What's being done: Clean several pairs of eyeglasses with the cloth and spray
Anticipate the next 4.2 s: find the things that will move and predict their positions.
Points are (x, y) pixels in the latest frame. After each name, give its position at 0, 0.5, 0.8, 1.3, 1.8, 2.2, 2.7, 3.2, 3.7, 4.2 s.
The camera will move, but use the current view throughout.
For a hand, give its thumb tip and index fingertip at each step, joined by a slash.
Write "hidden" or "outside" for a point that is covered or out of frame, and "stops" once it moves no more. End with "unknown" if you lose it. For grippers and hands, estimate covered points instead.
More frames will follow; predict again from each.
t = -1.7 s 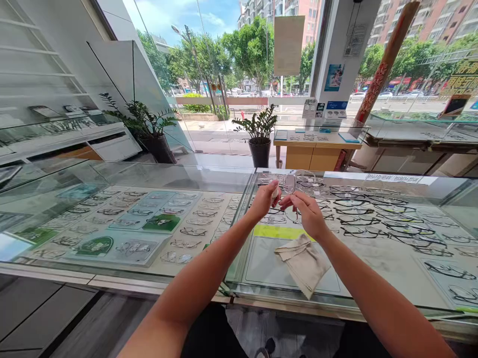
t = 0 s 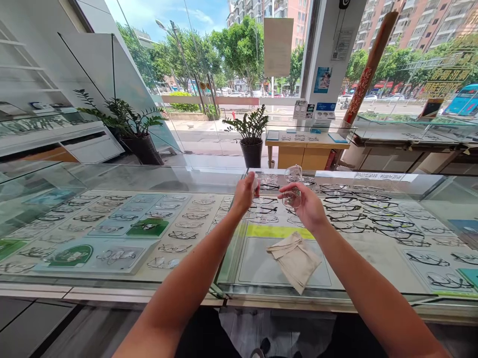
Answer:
clear-framed eyeglasses: (293, 186) (292, 187) (295, 184) (308, 178) (310, 176) (311, 175) (310, 176) (307, 177) (291, 186) (284, 192)
small spray bottle: (254, 184) (228, 182) (218, 181) (219, 182) stops
beige cleaning cloth: (295, 260) (295, 260) (295, 260) (295, 260) (300, 262) (297, 256) (295, 254) (280, 218) (272, 188) (276, 191)
right hand: (296, 182)/(286, 189) (296, 182)/(286, 190) (299, 182)/(291, 191) (312, 175)/(303, 181) (314, 173)/(304, 180) (315, 173)/(306, 179) (314, 173)/(304, 180) (312, 175)/(302, 183) (297, 185)/(287, 194) (290, 189)/(280, 200)

